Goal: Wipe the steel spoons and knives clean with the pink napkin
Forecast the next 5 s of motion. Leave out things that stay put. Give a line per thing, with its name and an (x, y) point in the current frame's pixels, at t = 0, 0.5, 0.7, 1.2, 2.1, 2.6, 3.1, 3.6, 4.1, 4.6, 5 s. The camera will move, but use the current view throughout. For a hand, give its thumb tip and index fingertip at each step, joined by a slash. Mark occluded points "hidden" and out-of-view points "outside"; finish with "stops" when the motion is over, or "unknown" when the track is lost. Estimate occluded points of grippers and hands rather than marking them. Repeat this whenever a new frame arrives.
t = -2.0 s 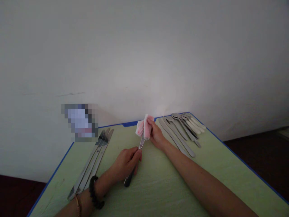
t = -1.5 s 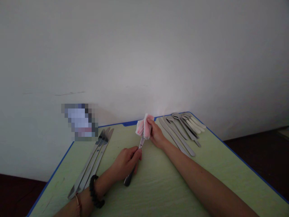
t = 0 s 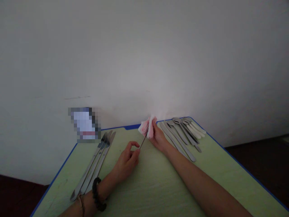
pink and white napkin: (148, 127) (148, 128) (152, 126) (147, 128) (145, 130) (153, 123) (145, 133) (143, 133) (144, 131) (143, 136) (142, 135)
steel table knife: (144, 142) (144, 146) (146, 145) (142, 144) (143, 143) (148, 140) (148, 130) stops
left hand: (140, 148)/(139, 148) (142, 152)/(145, 159) (143, 155)/(146, 162) (141, 150)/(144, 156) (141, 152)/(143, 158) (145, 160)/(149, 158) (142, 153)/(144, 157) (141, 151)/(141, 156) (142, 150)/(143, 156) (142, 152)/(141, 164) (142, 150)/(138, 164)
right hand: (153, 119)/(146, 123) (152, 120)/(147, 125) (158, 117)/(153, 121) (150, 121)/(147, 129) (149, 122)/(145, 131) (157, 117)/(151, 120) (146, 131)/(144, 133) (138, 138)/(140, 139) (138, 134)/(141, 136) (137, 140)/(142, 143) (136, 139)/(142, 143)

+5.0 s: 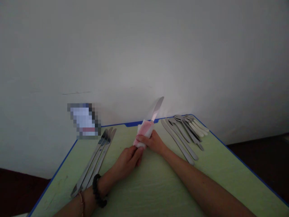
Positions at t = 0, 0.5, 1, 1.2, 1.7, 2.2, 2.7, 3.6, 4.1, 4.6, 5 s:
pink and white napkin: (144, 132) (143, 132) (144, 131) (144, 132) (143, 132) (142, 133) (141, 133) (143, 133) (143, 131) (143, 129) (142, 126)
steel table knife: (147, 127) (149, 126) (150, 125) (149, 126) (150, 126) (146, 126) (145, 127) (146, 127) (145, 129) (143, 133) (142, 133)
left hand: (143, 147)/(139, 162) (140, 147)/(138, 159) (141, 146)/(140, 152) (142, 146)/(139, 154) (138, 145)/(136, 153) (140, 147)/(134, 157) (141, 149)/(135, 159) (144, 154)/(137, 163) (143, 149)/(140, 158) (139, 144)/(141, 150) (141, 143)/(141, 150)
right hand: (137, 137)/(144, 141) (136, 137)/(142, 141) (137, 133)/(142, 139) (137, 134)/(143, 139) (136, 134)/(142, 140) (138, 131)/(142, 143) (137, 132)/(141, 143) (138, 130)/(143, 140) (139, 128)/(143, 138) (139, 128)/(142, 136) (148, 120)/(142, 124)

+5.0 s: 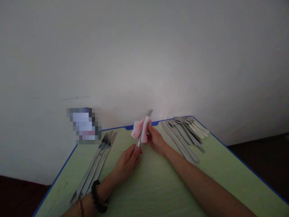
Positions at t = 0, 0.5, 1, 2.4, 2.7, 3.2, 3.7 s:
pink and white napkin: (141, 130) (141, 133) (147, 128) (157, 124) (146, 133) (153, 127) (147, 130)
steel table knife: (141, 136) (142, 136) (144, 136) (150, 140) (145, 139) (149, 140) (146, 140)
left hand: (141, 146)/(141, 154) (141, 148)/(141, 156) (142, 150)/(142, 157) (145, 157)/(141, 167) (144, 153)/(143, 163) (145, 156)/(142, 167) (145, 155)/(142, 167)
right hand: (148, 123)/(142, 127) (142, 129)/(142, 129) (154, 119)/(148, 123) (159, 116)/(153, 120) (148, 124)/(140, 131) (160, 116)/(148, 121) (154, 119)/(145, 128)

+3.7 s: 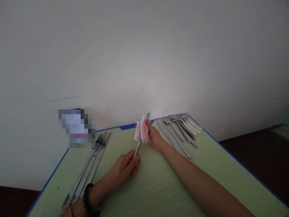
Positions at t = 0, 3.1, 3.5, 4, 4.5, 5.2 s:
pink and white napkin: (142, 129) (141, 132) (148, 130) (149, 130) (147, 130) (140, 133)
left hand: (140, 154)/(137, 166) (139, 157)/(141, 155) (142, 161)/(140, 163) (143, 164)/(136, 168) (142, 163)/(137, 169) (144, 162)/(140, 163)
right hand: (149, 118)/(140, 127) (142, 123)/(141, 128) (150, 120)/(147, 122) (152, 119)/(147, 121) (150, 119)/(146, 121) (140, 123)/(138, 129)

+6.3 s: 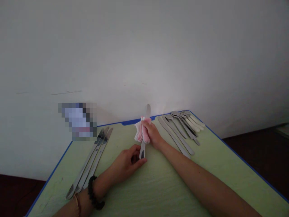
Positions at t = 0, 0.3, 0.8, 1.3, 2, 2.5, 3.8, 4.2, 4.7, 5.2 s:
steel table knife: (145, 133) (145, 130) (143, 129) (144, 129) (143, 126) (143, 126) (142, 126) (143, 125) (142, 130) (142, 130)
steel table knife: (94, 158) (94, 158) (94, 158) (94, 158) (94, 158) (94, 158) (94, 158) (94, 154) (98, 154) (99, 155)
left hand: (146, 159)/(144, 154) (144, 155)/(142, 157) (143, 154)/(140, 160) (142, 151)/(139, 158) (136, 148)/(136, 151) (137, 148)/(136, 150) (140, 150)/(135, 153) (116, 146)/(108, 139) (118, 148)/(113, 138) (99, 144)/(98, 146)
right hand: (142, 120)/(142, 126) (143, 121)/(143, 128) (140, 128)/(140, 130) (139, 126)/(141, 129) (139, 131)/(137, 132) (134, 135)/(136, 136) (134, 133)/(138, 136) stops

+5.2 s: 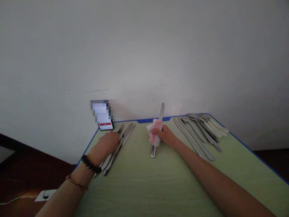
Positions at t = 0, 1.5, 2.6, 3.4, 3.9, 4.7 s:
left hand: (118, 138)/(116, 140) (133, 140)/(132, 128) (147, 149)/(146, 152) (148, 148)/(147, 153) stops
right hand: (151, 130)/(154, 134) (148, 131)/(152, 136) (148, 128)/(148, 133) (151, 129)/(151, 129) (152, 130)/(151, 129) (151, 134)/(147, 127)

